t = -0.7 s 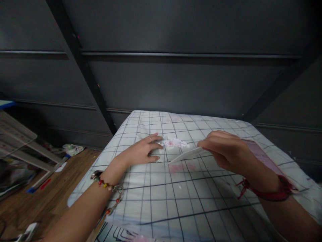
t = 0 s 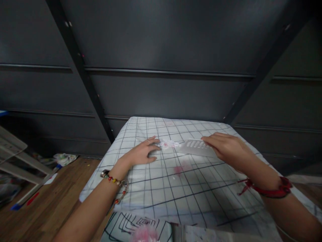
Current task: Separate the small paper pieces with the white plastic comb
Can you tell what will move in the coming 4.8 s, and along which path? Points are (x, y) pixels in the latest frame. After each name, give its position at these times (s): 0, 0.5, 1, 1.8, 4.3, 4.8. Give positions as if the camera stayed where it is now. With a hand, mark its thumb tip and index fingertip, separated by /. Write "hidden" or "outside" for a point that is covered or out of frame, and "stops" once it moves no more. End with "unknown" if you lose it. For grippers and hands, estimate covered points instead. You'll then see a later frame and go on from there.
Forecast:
white slotted plastic comb: (197, 147) (202, 160) (196, 175) (179, 176) hidden (182, 135)
bunch of pink paper pieces: (179, 170) (179, 170) (179, 175) (169, 184) hidden hidden
left hand: (155, 158)/(161, 151) (157, 166)/(167, 160) (137, 184)/(148, 174) (132, 189)/(140, 173) (134, 187)/(140, 174) (148, 143)/(150, 142)
right hand: (211, 144)/(201, 143) (225, 164)/(210, 159) (220, 179)/(204, 171) (196, 177)/(187, 173) unknown

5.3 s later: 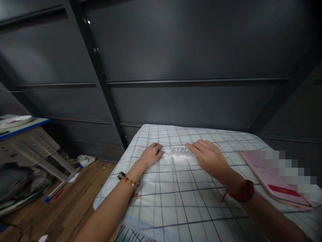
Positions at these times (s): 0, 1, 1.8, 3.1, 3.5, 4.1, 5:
white slotted plastic comb: (183, 153) (188, 157) (191, 168) hidden hidden (198, 149) (208, 148)
pile of mixed white and pink paper pieces: (171, 155) (173, 154) (178, 157) stops
left hand: (163, 151)/(164, 148) (162, 151)/(161, 144) (163, 156)/(159, 147) (138, 195)/(142, 178) (137, 193)/(141, 177) (157, 148)/(155, 148) (164, 149)/(161, 145)
right hand: (199, 149)/(187, 147) (210, 154)/(197, 152) (208, 159)/(196, 159) unknown

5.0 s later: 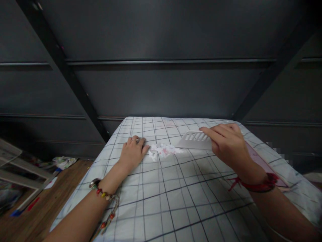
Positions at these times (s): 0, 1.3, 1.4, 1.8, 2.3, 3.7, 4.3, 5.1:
white slotted plastic comb: (195, 141) (207, 148) (205, 147) (203, 144) (206, 151) (210, 147) (212, 154) (204, 152)
pile of mixed white and pink paper pieces: (164, 151) (169, 150) (170, 152) (172, 152) (175, 151) stops
bunch of white paper pieces: hidden (186, 162) (187, 162) (186, 161) (189, 165) (190, 163) (196, 171) (197, 171)
left hand: (148, 145)/(145, 140) (168, 169)/(172, 155) (170, 171)/(175, 157) (174, 173)/(178, 160) (172, 170)/(175, 157) (170, 168)/(174, 155) (171, 169)/(174, 156) (173, 172)/(177, 158)
right hand: (212, 134)/(199, 132) (221, 137)/(210, 137) (222, 137)/(210, 137) (220, 136)/(205, 135) (222, 138)/(209, 141) (227, 138)/(212, 137) (223, 138)/(214, 142) (217, 140)/(208, 144)

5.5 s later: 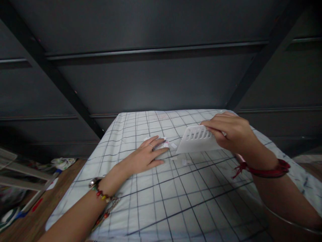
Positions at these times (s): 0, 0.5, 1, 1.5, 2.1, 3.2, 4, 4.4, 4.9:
white slotted plastic comb: (197, 139) (194, 139) (193, 133) (194, 134) (192, 137) (189, 139) (204, 139) (204, 138) (197, 136)
left hand: (165, 163)/(169, 150) (164, 162)/(167, 148) (164, 166)/(166, 143) unknown
right hand: (211, 128)/(201, 132) (209, 129)/(196, 131) (210, 125)/(197, 125) (211, 126)/(199, 127) (211, 129)/(197, 129) (208, 130)/(195, 131) (215, 126)/(207, 130) (214, 125)/(207, 127) (212, 126)/(200, 127)

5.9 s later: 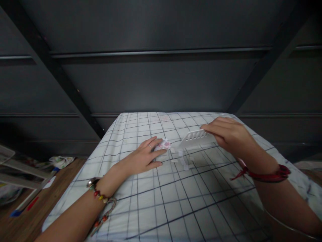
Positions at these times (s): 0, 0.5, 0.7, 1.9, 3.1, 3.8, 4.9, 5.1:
white slotted plastic comb: (195, 139) (203, 142) (194, 145) (186, 145) (180, 147) (181, 143) (190, 143) (188, 143)
left hand: (163, 165)/(167, 151) (162, 165)/(166, 151) (162, 165)/(166, 151) (162, 163)/(163, 146) (161, 163)/(162, 146) (160, 163)/(162, 156) stops
right hand: (214, 130)/(200, 131) (219, 130)/(207, 135) (210, 134)/(198, 138) (208, 136)/(194, 141) (203, 138)/(189, 141) (205, 137)/(191, 139) (212, 135)/(199, 138) (211, 134)/(197, 137)

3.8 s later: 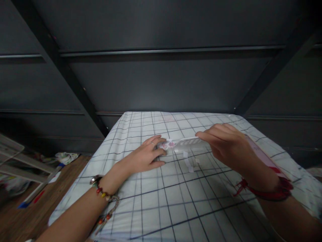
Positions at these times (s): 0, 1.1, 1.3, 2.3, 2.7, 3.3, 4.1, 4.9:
white slotted plastic comb: (186, 144) (196, 145) (194, 144) (203, 159) (212, 161) (215, 182) (242, 203) hidden
bunch of white paper pieces: (189, 163) (189, 163) (189, 163) (194, 173) (196, 171) (197, 189) (233, 238) hidden
left hand: (164, 163)/(166, 156) (163, 162)/(164, 155) (163, 162)/(164, 156) (164, 177)/(172, 149) (164, 179)/(173, 153) (166, 190)/(178, 164) (181, 232)/(189, 191) outside/(215, 205)
right hand: (212, 138)/(197, 140) (220, 137)/(206, 140) (218, 136)/(203, 138) (218, 142)/(207, 149) (245, 159)/(226, 157) (252, 181)/(228, 176) (277, 199)/(250, 190) unknown

